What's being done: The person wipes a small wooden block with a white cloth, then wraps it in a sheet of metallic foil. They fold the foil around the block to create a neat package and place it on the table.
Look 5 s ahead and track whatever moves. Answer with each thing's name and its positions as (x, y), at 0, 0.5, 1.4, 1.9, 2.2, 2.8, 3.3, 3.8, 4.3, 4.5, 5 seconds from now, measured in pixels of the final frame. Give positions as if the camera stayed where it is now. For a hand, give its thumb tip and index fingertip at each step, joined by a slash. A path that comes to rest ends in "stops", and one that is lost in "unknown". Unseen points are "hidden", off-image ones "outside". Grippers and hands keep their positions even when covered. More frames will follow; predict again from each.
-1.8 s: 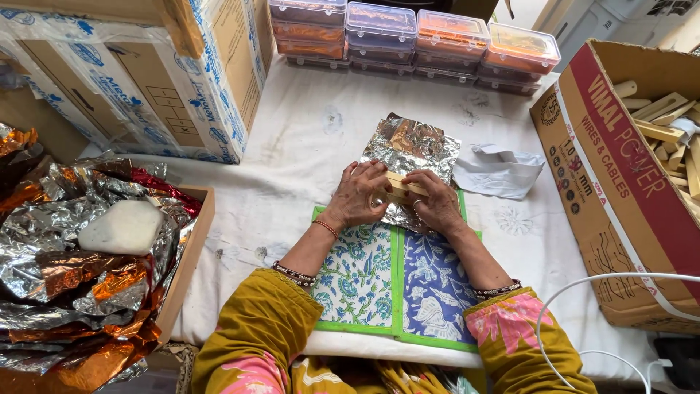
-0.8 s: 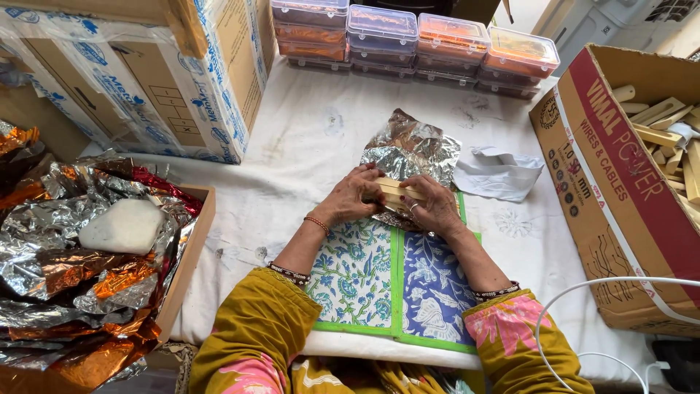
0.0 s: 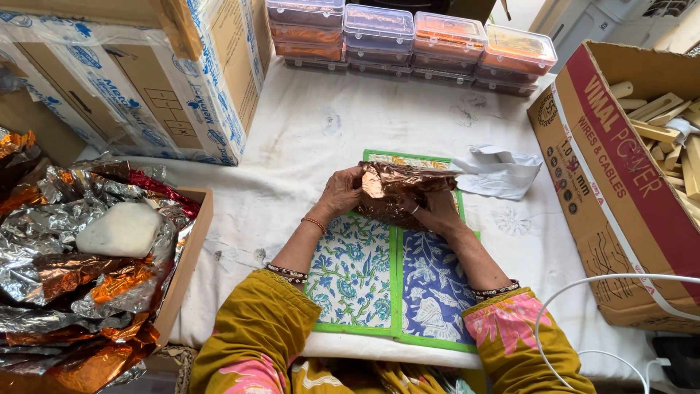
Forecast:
copper and silver foil sheet: (400, 186) (407, 176) (411, 178) (411, 175) (406, 174) (403, 173) stops
left hand: (374, 184)/(373, 178) (375, 194)/(373, 182) (397, 194)/(389, 184) (389, 197)/(390, 178) (378, 195)/(389, 179) (377, 188)/(378, 183) (383, 187)/(380, 182) (377, 198)/(382, 184) (380, 185)/(378, 179) (380, 193)/(379, 183) (375, 188)/(377, 183)
right hand: (400, 202)/(407, 183) (406, 193)/(407, 177) (414, 183)/(411, 176) (443, 181)/(440, 172) (428, 184)/(427, 173) (409, 189)/(406, 182) (412, 181)/(415, 184) (409, 195)/(408, 186) (410, 184)/(412, 186) (412, 183)/(411, 180) (409, 188)/(408, 186)

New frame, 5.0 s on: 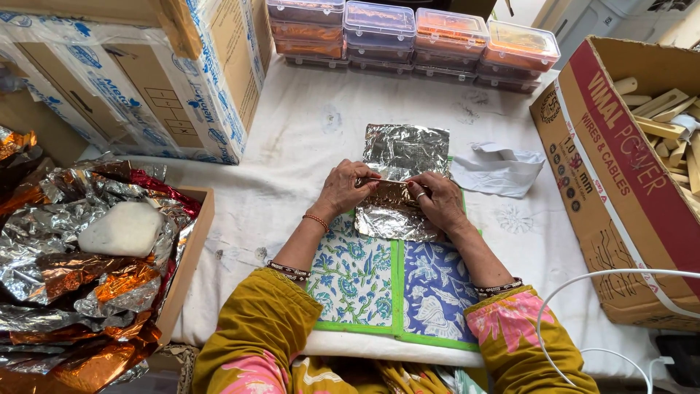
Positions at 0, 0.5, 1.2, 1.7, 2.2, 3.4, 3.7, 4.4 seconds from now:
right hand: (410, 186)/(409, 183) (417, 179)/(417, 169) (410, 182)/(406, 179) (408, 192)/(407, 180) (413, 178)/(413, 177) stops

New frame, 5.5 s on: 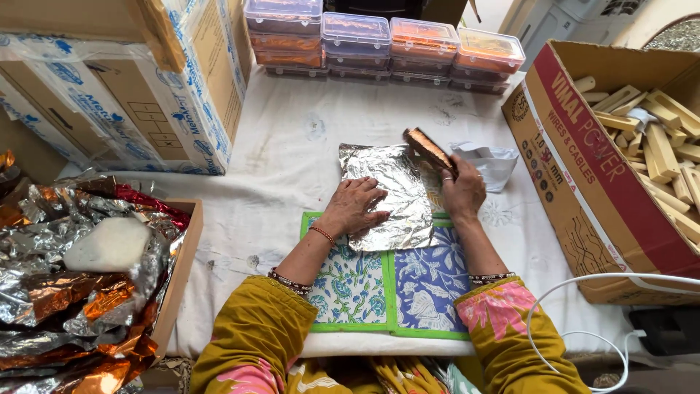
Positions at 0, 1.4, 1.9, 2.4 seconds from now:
copper and silver foil sheet: (431, 151) (528, 181) stops
right hand: (442, 174)/(451, 157) (625, 161)/(629, 154) unknown

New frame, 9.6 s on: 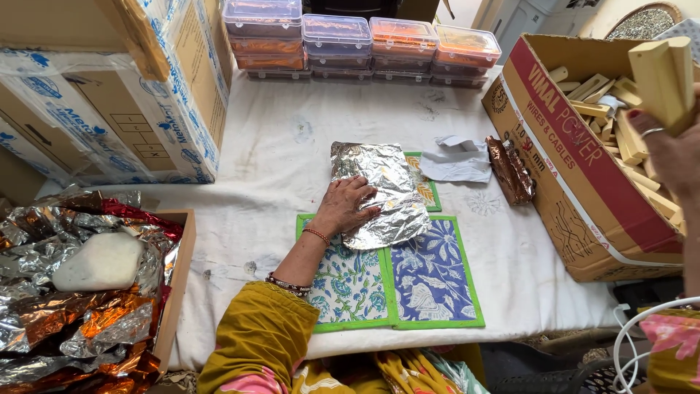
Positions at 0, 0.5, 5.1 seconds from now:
small pale wooden block stack: (664, 85) (666, 151) hidden
right hand: (632, 119)/(652, 112) (661, 181)/(667, 173) unknown

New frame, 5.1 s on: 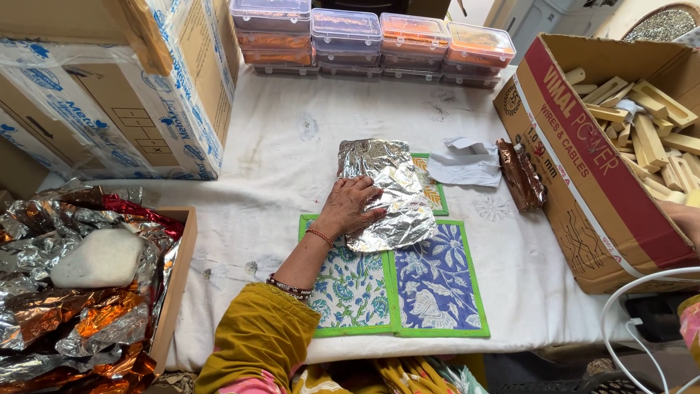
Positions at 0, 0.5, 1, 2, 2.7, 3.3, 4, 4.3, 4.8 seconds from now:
small pale wooden block stack: hidden (655, 152) (637, 129) (396, 172) (381, 189) (382, 190) (449, 163) (459, 161) (418, 192)
left hand: (383, 212)/(379, 193) (383, 211)/(379, 192) (383, 213)/(378, 194) (371, 176)/(363, 150) (356, 165)/(369, 170) (380, 202)/(377, 182) (378, 203)/(375, 177) (379, 206)/(374, 186) (374, 200)/(358, 162)

